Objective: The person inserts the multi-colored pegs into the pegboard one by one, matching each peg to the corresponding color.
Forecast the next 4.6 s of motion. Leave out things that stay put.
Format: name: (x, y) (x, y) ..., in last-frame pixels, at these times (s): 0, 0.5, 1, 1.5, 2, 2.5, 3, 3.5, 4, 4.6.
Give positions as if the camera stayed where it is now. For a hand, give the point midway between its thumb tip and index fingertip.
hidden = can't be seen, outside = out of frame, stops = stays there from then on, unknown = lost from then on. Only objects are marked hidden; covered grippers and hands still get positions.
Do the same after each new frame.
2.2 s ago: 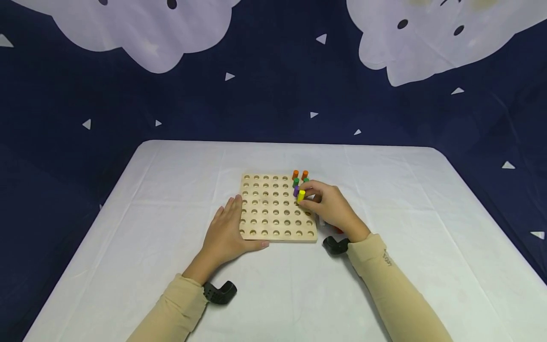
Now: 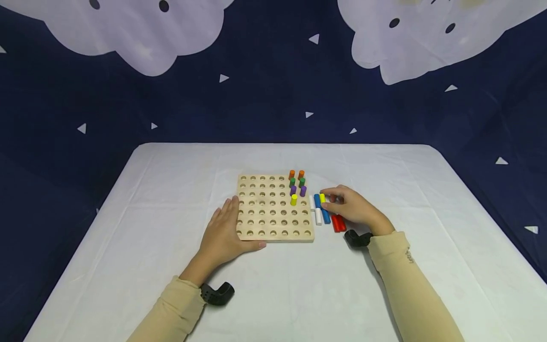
yellow peg: (322, 199) (324, 197) (321, 191) (309, 197) (305, 198) stops
red peg: (341, 223) (341, 223) (341, 223) (341, 223) (341, 223) (341, 223) (341, 223) (342, 221) (341, 214) (338, 204)
right hand: (322, 200) (323, 199) (320, 194) (308, 198) (303, 200) (306, 200) (330, 204) (341, 221) (340, 218) (336, 207)

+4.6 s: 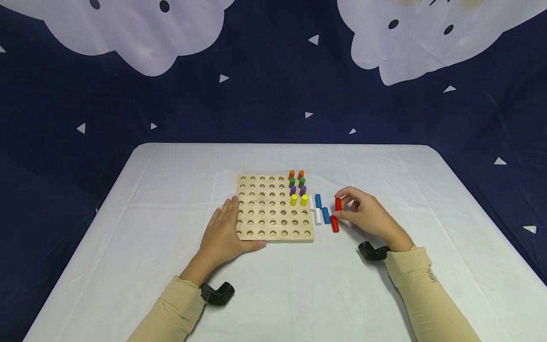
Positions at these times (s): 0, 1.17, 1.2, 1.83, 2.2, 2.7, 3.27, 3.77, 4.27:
red peg: (338, 204) (309, 199) (308, 199) (296, 206) stops
red peg: (334, 224) (334, 224) (334, 224) (334, 224) (334, 224) (334, 224) (334, 224) (334, 219) (333, 206)
right hand: (336, 207) (307, 203) (306, 203) (294, 210) (293, 211) (299, 212) (332, 216) (334, 222) (332, 210)

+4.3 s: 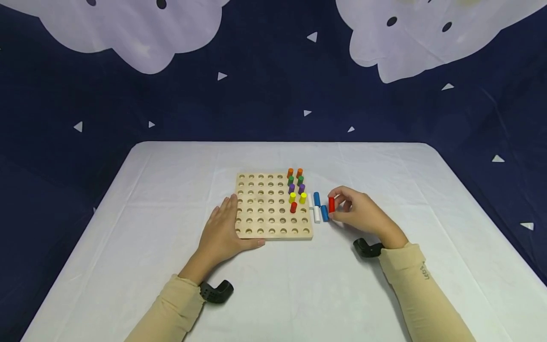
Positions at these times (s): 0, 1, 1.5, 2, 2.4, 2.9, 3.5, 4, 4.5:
red peg: (332, 204) (309, 203) (305, 203) stops
right hand: (330, 208) (308, 207) (304, 206) (303, 209) (303, 210) (303, 210) (314, 205) (326, 211) (324, 216)

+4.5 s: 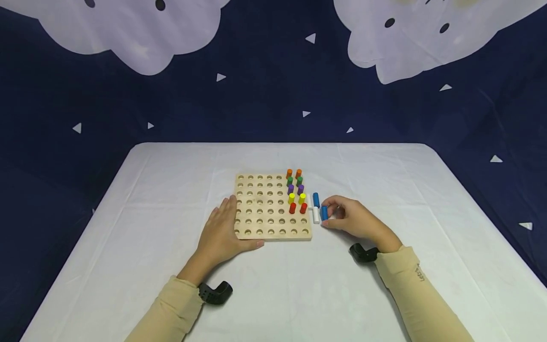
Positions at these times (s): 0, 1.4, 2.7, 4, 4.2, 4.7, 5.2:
blue peg: (324, 213) (295, 213) (293, 218) stops
blue peg: (316, 199) (316, 199) (316, 199) (319, 200) (317, 203) (311, 208) (306, 215)
right hand: (323, 216) (293, 217) (317, 194) (317, 203) (316, 205) (309, 212) (305, 219)

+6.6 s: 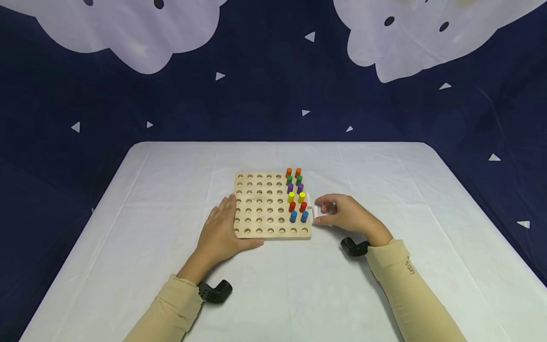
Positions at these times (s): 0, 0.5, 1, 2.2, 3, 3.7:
white peg: (315, 214) (315, 213) (318, 209) (303, 222) (295, 227) (294, 229)
right hand: (315, 214) (315, 215) (315, 212) (302, 226) (293, 229) (313, 197)

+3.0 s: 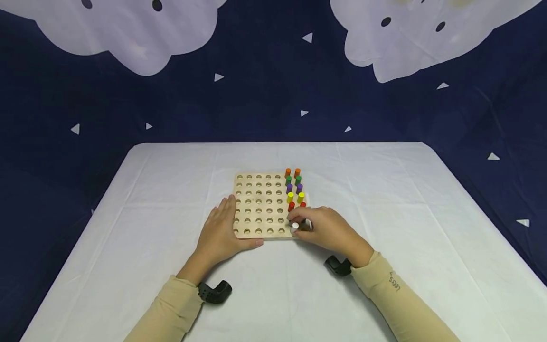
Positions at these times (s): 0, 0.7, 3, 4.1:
white peg: (309, 199) (309, 199) (314, 207) (306, 225)
right hand: (292, 229) (312, 197) (314, 211) (307, 230)

